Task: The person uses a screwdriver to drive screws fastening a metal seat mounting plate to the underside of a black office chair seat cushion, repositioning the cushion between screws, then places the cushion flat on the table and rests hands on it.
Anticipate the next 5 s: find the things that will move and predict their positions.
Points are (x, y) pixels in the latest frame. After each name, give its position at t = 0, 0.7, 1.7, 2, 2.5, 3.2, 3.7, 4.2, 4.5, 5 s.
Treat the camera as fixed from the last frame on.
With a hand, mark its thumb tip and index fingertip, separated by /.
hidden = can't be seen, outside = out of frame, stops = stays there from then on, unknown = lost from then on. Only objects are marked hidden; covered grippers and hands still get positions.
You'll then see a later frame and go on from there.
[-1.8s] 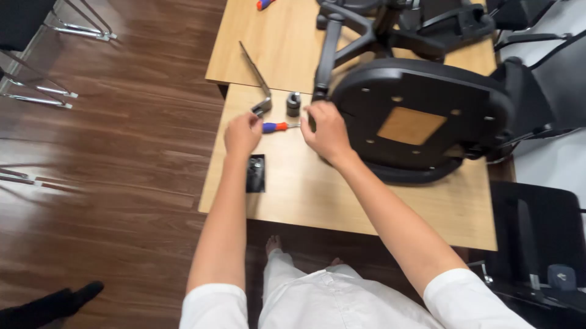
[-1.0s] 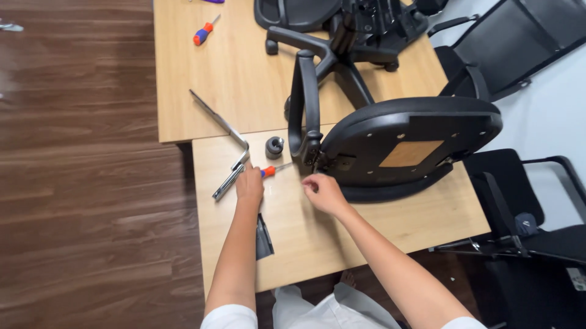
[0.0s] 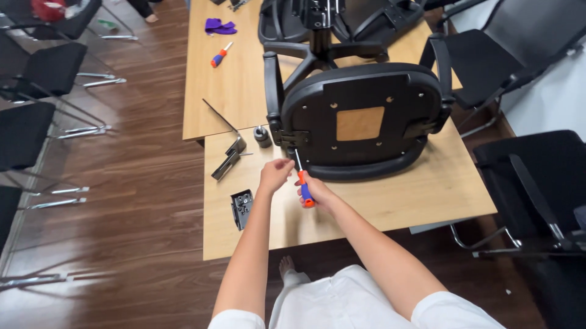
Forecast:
orange and blue screwdriver: (303, 181) (294, 181) (296, 174) (295, 175) (297, 173) (302, 172) (297, 170) stops
left hand: (294, 162)/(291, 162) (300, 158)/(301, 151) (301, 156)/(304, 151) (303, 153)/(305, 150) (306, 153)/(307, 151) (310, 152)/(308, 147) (305, 146)/(308, 143) (306, 140)/(309, 146) (305, 140)/(302, 145) (307, 144)/(314, 147)
right hand: (304, 171)/(296, 185) (298, 174)/(287, 183) (292, 170)/(298, 177) (297, 169)/(286, 173) (301, 166)/(287, 167) (292, 174)/(302, 176) (293, 172)/(291, 175) (297, 166)/(290, 165) (289, 172)/(291, 174) (293, 167)/(287, 168)

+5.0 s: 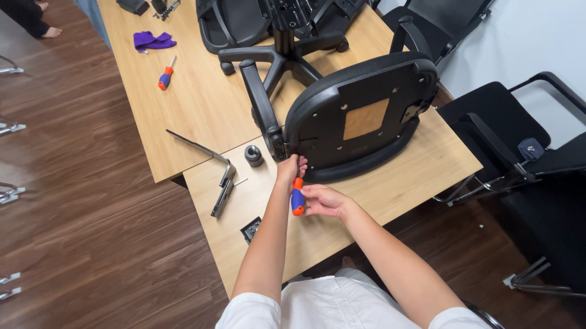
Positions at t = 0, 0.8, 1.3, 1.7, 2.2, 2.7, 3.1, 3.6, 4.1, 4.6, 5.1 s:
orange and blue screwdriver: (298, 187) (300, 190) (301, 190) (303, 190) (304, 192) (305, 191) (306, 192) (305, 197) (302, 204) (292, 200) (309, 190)
left hand: (297, 156)/(304, 157) (296, 154)/(299, 158) (299, 156)/(296, 162) (296, 155)/(302, 159) (302, 159)/(301, 163) (303, 167)/(305, 165) (304, 163)/(299, 162) (298, 159)/(300, 164) (255, 187)/(252, 187) (251, 233)/(252, 228) (246, 233)/(244, 228)
right hand: (301, 187)/(293, 191) (300, 189)/(292, 194) (291, 199)/(305, 194) (308, 185)/(298, 192) (295, 201)/(305, 196) (309, 191)/(299, 191) (297, 200)/(306, 196) (297, 206)/(301, 197) (297, 213)/(301, 208) (287, 208)/(287, 206) (311, 186)/(301, 192)

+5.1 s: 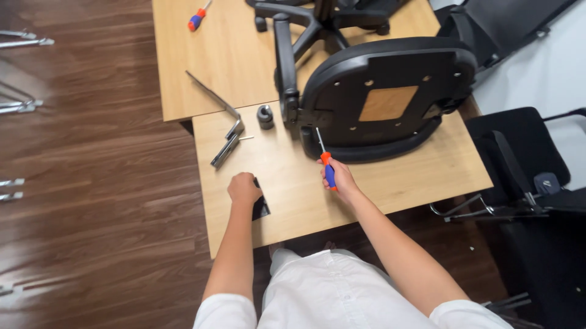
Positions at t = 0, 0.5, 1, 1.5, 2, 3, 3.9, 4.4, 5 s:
left hand: (255, 189)/(254, 184) (331, 143)/(325, 137) (336, 143)/(330, 134) (334, 142)/(331, 134) (335, 141)/(334, 139) (330, 140)/(331, 140) (326, 141)/(331, 140) (329, 144)/(326, 148) (331, 157)/(316, 156)
right hand: (331, 158)/(319, 162) (337, 158)/(325, 160) (338, 158)/(326, 159) (337, 158)/(326, 157) (334, 155)/(325, 167) (331, 162)/(321, 162) (316, 170)/(319, 172) (329, 162)/(315, 168) (312, 174)/(325, 176)

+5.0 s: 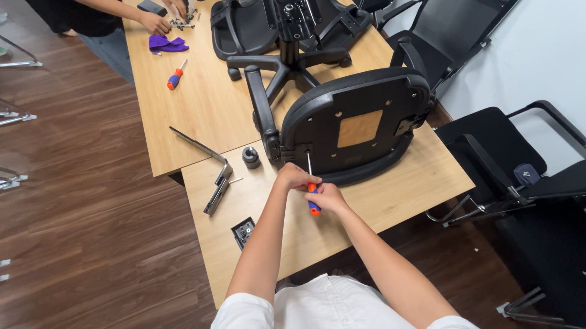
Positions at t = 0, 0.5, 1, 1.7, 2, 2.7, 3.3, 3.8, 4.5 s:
orange and blue screwdriver: (312, 188) (311, 188) (313, 187) (316, 186) (316, 182) (318, 183) (321, 182) (319, 185) (324, 186)
left hand: (320, 178)/(307, 179) (318, 178)/(314, 180) (313, 179)/(316, 175) (318, 182)/(313, 174) (313, 180)/(317, 162) (317, 178)/(321, 172) (322, 171)/(320, 170) (319, 150)/(313, 159) (303, 155)/(305, 159)
right hand: (306, 197)/(318, 197) (306, 197)/(309, 197) (317, 190)/(308, 193) (311, 189)/(314, 192) (320, 193)/(313, 195) (323, 191)/(317, 193) (322, 180)/(311, 184) (311, 195)/(319, 194) (316, 190)/(322, 195)

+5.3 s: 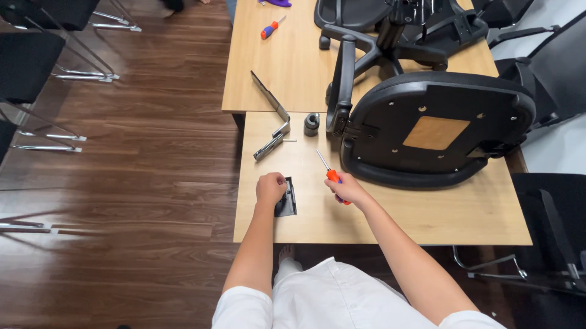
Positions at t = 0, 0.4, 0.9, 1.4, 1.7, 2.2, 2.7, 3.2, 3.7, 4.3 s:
orange and blue screwdriver: (333, 177) (350, 177) (353, 168) (354, 164) (352, 165) (357, 162) (354, 164) (350, 162) (348, 164) (353, 170)
left hand: (284, 183)/(284, 181) (283, 188)/(288, 187) (289, 187)/(291, 186) (347, 144)/(344, 144) (363, 143)/(359, 147) (363, 148)/(358, 149) (359, 150)/(362, 152) (360, 148)/(351, 153) (359, 150)/(354, 155) (361, 146)/(350, 160)
right hand: (325, 181)/(329, 185) (341, 178)/(345, 186) (355, 161)/(344, 168) (357, 157)/(346, 163) (357, 156)/(346, 159) (355, 153)/(346, 165) (361, 162)/(353, 166) (357, 155)/(343, 159) (349, 154)/(338, 160) (355, 165)/(345, 169)

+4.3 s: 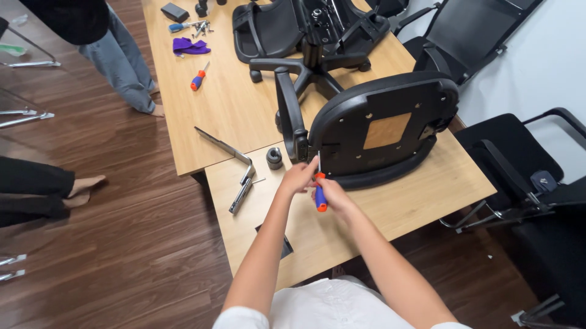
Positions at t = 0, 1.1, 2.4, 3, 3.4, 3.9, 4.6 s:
left hand: (319, 158)/(314, 174) (330, 196)/(322, 190) (338, 193)/(313, 192) (333, 196)/(311, 189) (320, 183)/(328, 181) (321, 160)/(315, 155) (327, 154)/(317, 158)

